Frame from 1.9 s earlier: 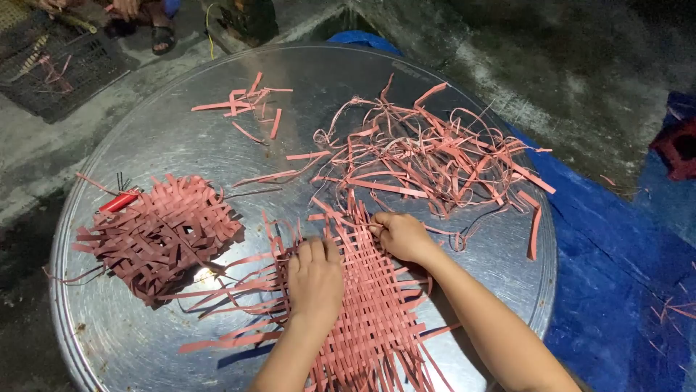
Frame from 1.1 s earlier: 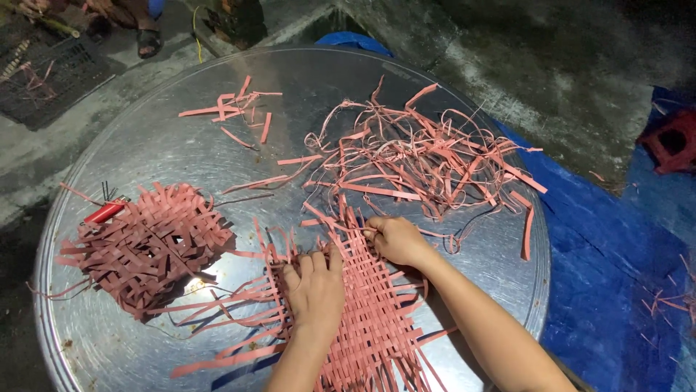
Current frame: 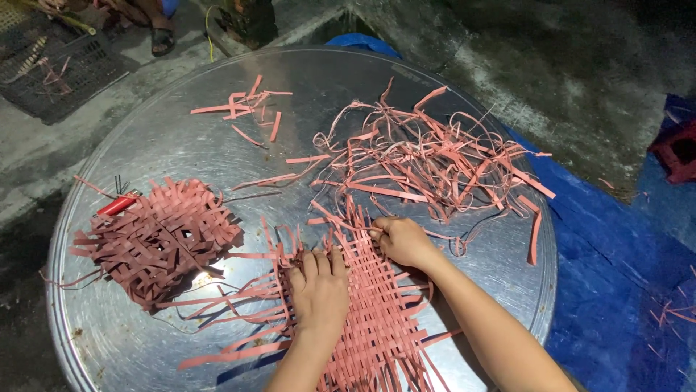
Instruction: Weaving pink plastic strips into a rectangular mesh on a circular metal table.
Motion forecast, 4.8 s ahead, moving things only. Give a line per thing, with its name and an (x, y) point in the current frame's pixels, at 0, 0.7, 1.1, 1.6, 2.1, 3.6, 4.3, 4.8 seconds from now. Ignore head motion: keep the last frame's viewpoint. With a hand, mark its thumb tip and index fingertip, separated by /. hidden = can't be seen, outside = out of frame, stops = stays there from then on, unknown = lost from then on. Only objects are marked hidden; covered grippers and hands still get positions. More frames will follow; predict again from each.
single pink plastic strip: (338, 220) (339, 219) (338, 218) (346, 208) (382, 166) (381, 195) (326, 192) (335, 245)
right hand: (375, 230)/(379, 239) (375, 230)/(380, 239) (375, 230)/(375, 233) (373, 230)/(380, 238) (402, 205)/(399, 208) (378, 206)/(392, 221) (366, 210)/(363, 213) (374, 224)/(363, 227)

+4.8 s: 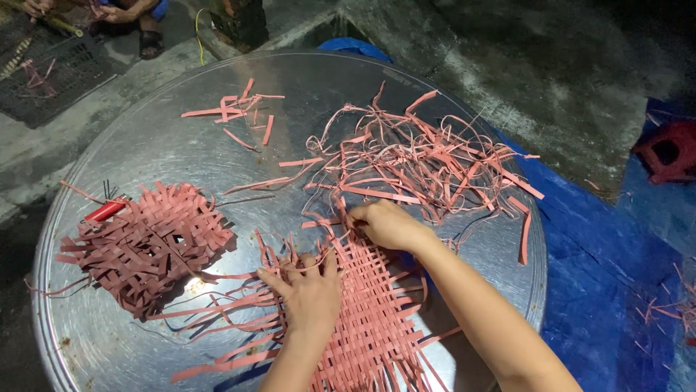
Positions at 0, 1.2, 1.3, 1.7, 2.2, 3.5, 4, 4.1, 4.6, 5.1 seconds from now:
single pink plastic strip: (329, 248) (324, 246) (324, 246) (324, 268) (326, 260) (318, 256) (311, 255) (309, 257) (309, 257) (307, 245)
left hand: (331, 281)/(327, 252) (326, 282)/(329, 249) (329, 283)/(329, 249) (341, 280)/(342, 245) (337, 280)/(326, 250) (335, 281)/(330, 248) (331, 281)/(328, 248) (328, 284)/(328, 249) (324, 284)/(326, 253) (337, 279)/(330, 246)
right hand: (368, 227)/(358, 230) (370, 227)/(364, 222) (369, 226)/(364, 222) (363, 233)/(357, 232) (383, 223)/(385, 224) (372, 229)/(364, 234) stops

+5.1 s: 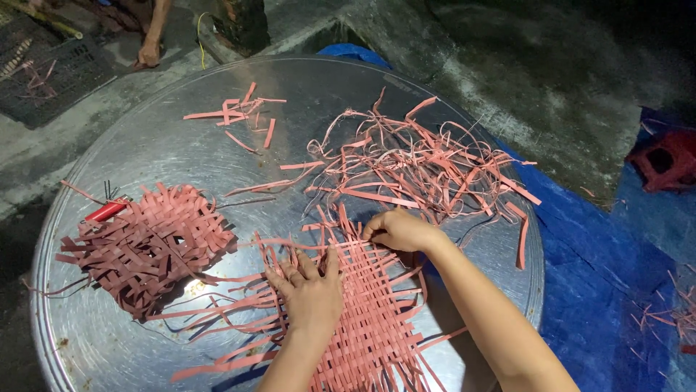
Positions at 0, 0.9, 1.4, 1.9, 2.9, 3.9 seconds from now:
single pink plastic strip: (308, 247) (292, 250) (300, 248) (325, 234) (372, 188) (373, 186)
left hand: (337, 282)/(331, 249) (330, 282)/(318, 259) (336, 281)/(329, 252) (324, 283)/(321, 264) (349, 243)/(348, 237) (352, 224)/(347, 226)
right hand: (373, 238)/(363, 241) (326, 268)/(319, 263) (346, 248)/(339, 241) (349, 244)/(351, 244) (354, 241)/(357, 238) (357, 234)/(358, 234)

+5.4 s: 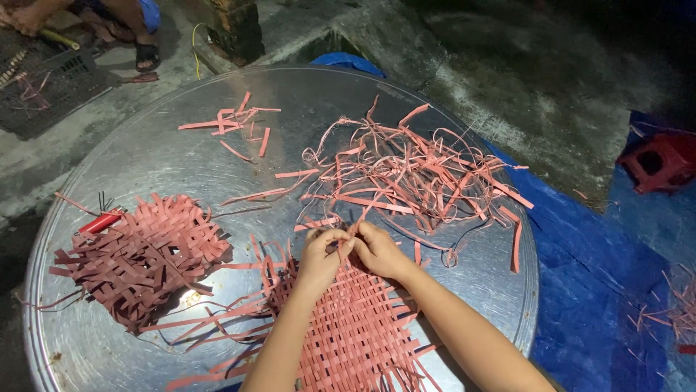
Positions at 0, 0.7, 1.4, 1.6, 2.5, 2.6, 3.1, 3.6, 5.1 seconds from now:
single pink plastic strip: (364, 213) (345, 236) (347, 222) (338, 221) (313, 225) (304, 235) (326, 250) (320, 226) (329, 246)
left hand: (350, 240)/(346, 238) (351, 240)/(322, 230) (347, 244)/(349, 234) (343, 245)/(343, 240) (327, 256)/(328, 248) (331, 255)/(329, 248) (334, 254)/(332, 243) (328, 238)/(324, 236) (328, 242)/(326, 244)
right hand: (351, 238)/(351, 238) (350, 240)/(352, 242) (350, 240)/(353, 248) (351, 244)/(351, 249) (339, 246)/(334, 243) (338, 249)/(332, 246) (338, 254)/(336, 251) (339, 251)/(340, 250) (339, 246)/(342, 245)

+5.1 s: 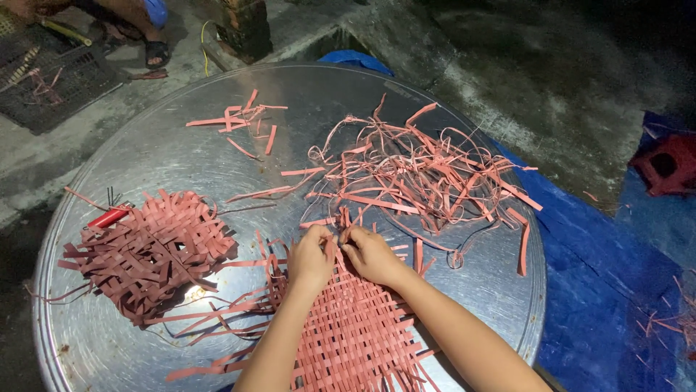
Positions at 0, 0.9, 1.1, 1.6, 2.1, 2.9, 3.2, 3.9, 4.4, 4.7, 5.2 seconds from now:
single pink plastic strip: (333, 245) (331, 234) (330, 234) (329, 242) (322, 238) (293, 237) (288, 243) (289, 244) (295, 225) hidden hidden
left hand: (332, 241)/(330, 243) (328, 242)/(319, 229) (330, 245)/(330, 230) (329, 240)/(333, 239) (346, 256)/(349, 252) (317, 264)/(319, 255) (318, 260)/(323, 259) (312, 265)/(317, 257) (316, 249)/(326, 243) (310, 256)/(317, 253) (315, 258)/(316, 248)
right hand: (342, 246)/(346, 244) (340, 249)/(344, 249) (341, 249)/(340, 250) (340, 249)/(340, 248) (345, 254)/(342, 249) (343, 254)/(342, 255) (343, 251)/(343, 254) (323, 252)/(321, 248) (320, 256)/(319, 254) (321, 250)/(323, 252) (322, 250)/(327, 252)

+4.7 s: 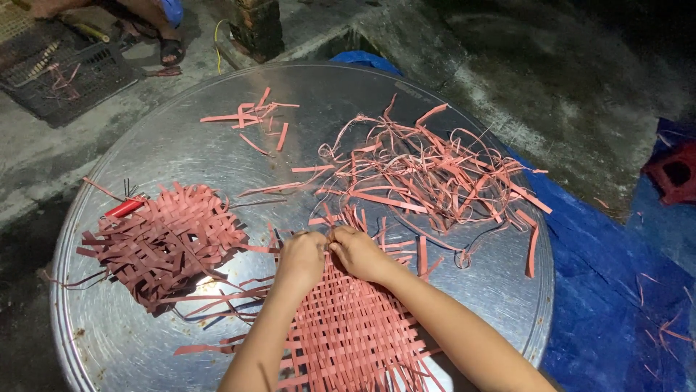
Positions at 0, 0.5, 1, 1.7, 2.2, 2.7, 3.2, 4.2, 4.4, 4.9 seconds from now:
left hand: (320, 251)/(327, 248) (324, 253)/(325, 244) (322, 248)/(326, 237) (323, 249)/(326, 242) (320, 253)/(328, 239) (324, 251)/(323, 247) (318, 254)/(318, 251) (309, 267)/(316, 260) (318, 254)/(316, 257) (323, 257)/(327, 253)

